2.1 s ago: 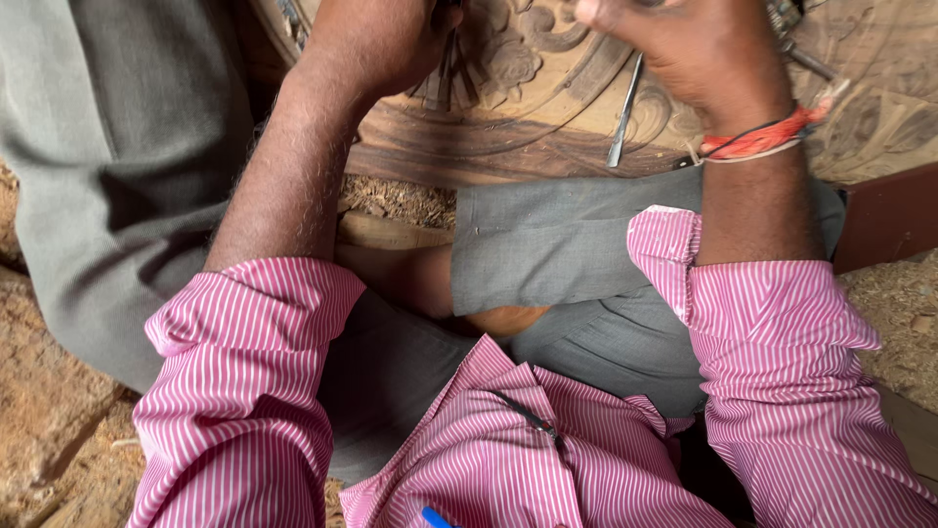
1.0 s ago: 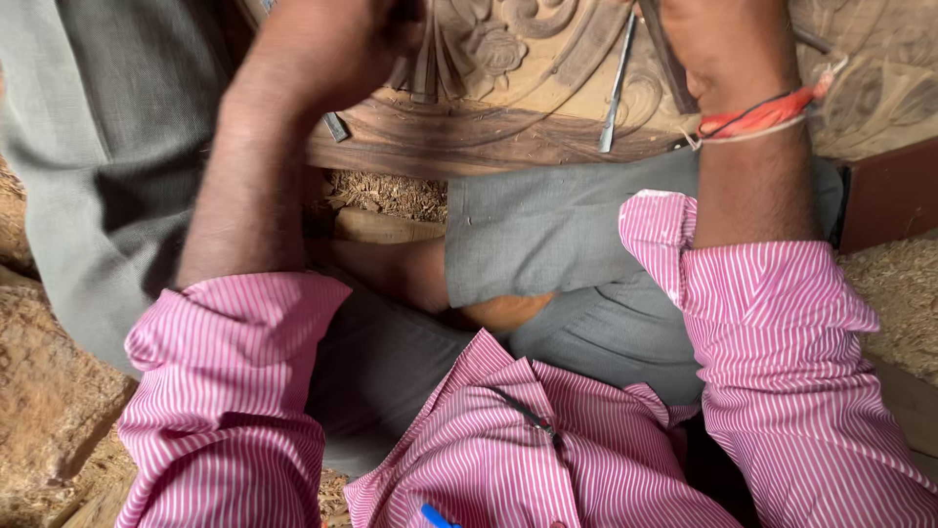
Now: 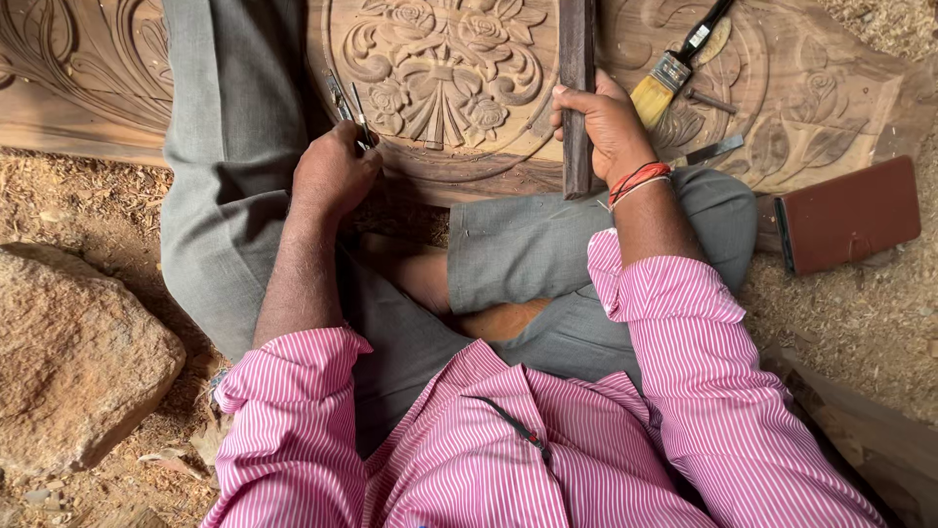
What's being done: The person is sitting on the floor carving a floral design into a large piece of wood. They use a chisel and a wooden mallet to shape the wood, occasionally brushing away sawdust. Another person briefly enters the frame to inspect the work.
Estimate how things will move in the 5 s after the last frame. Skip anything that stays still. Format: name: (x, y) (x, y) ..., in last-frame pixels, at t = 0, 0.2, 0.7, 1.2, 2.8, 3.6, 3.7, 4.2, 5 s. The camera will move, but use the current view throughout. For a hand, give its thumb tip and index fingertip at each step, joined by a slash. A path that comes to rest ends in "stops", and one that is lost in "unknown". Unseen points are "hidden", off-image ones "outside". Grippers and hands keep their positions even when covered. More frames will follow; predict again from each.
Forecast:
dark wooden mallet stick: (577, 81) (567, 78) (554, 71) (549, 70) (556, 88) (549, 88) (544, 91) (571, 122) (559, 117)
thin metal carving chisel: (365, 132) (369, 135) (368, 121) (381, 122) (394, 82) (404, 80) (412, 81) (497, 77) (524, 103)
left hand: (375, 156)/(355, 134) (377, 157)/(358, 139) (379, 148)/(359, 133) (384, 141)/(369, 125) (421, 81)/(409, 70) (419, 90)/(405, 77) (427, 90)/(414, 77) (483, 95)/(482, 82) (496, 100)/(495, 97)
right hand: (558, 92)/(559, 76) (546, 94)/(551, 65) (533, 103)/(541, 79) (528, 97)/(534, 84) (540, 69)/(543, 73) (550, 55)/(539, 71) (545, 58)/(534, 71) (557, 137)/(575, 86) (530, 161)/(599, 107)

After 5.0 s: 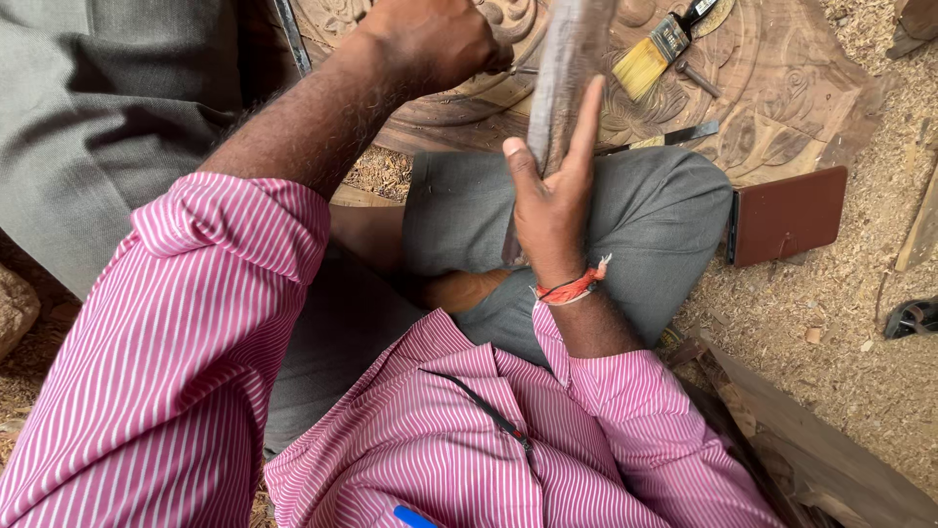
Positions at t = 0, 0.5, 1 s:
dark wooden mallet stick: (560, 95) (604, 120) (590, 116)
left hand: (482, 57)/(478, 53) (484, 58)/(493, 65) (489, 64)/(490, 66)
right hand: (515, 141)/(609, 94) (534, 148)/(628, 117) (534, 156)/(620, 122)

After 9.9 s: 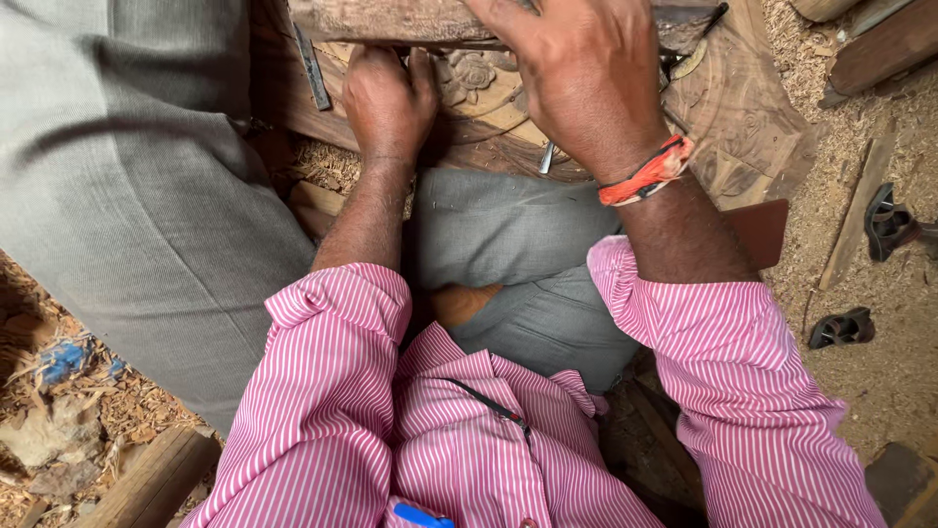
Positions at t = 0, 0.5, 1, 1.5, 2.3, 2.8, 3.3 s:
dark wooden mallet stick: (466, 22) (467, 28) (613, 85) (600, 97) (592, 101) (591, 103) (593, 67)
thin metal carving chisel: (401, 17) (390, 17) (379, 17) (387, 14) hidden hidden hidden
left hand: (417, 48)/(393, 50) (415, 56)/(396, 63) (396, 22)/(371, 11) (381, 3)/outside unknown
right hand: (534, 28)/outside (539, 43)/outside (618, 61)/(602, 53) (612, 56)/(599, 62) (601, 59)/(592, 65) (598, 63)/(590, 61) (569, 68)/(588, 30)

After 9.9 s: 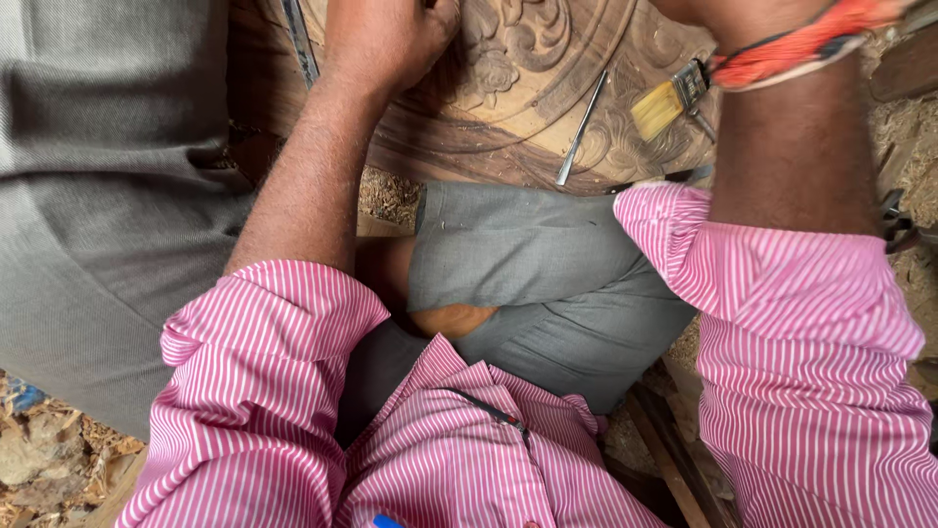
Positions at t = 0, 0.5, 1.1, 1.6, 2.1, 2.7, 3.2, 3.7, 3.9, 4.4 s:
dark wooden mallet stick: hidden hidden (670, 73) (684, 58) (688, 37) (666, 47) (651, 45) (637, 44) (649, 27) (625, 29)
thin metal carving chisel: hidden hidden hidden (429, 129) (406, 86) (375, 26) outside (474, 1) (478, 8) (484, 10)

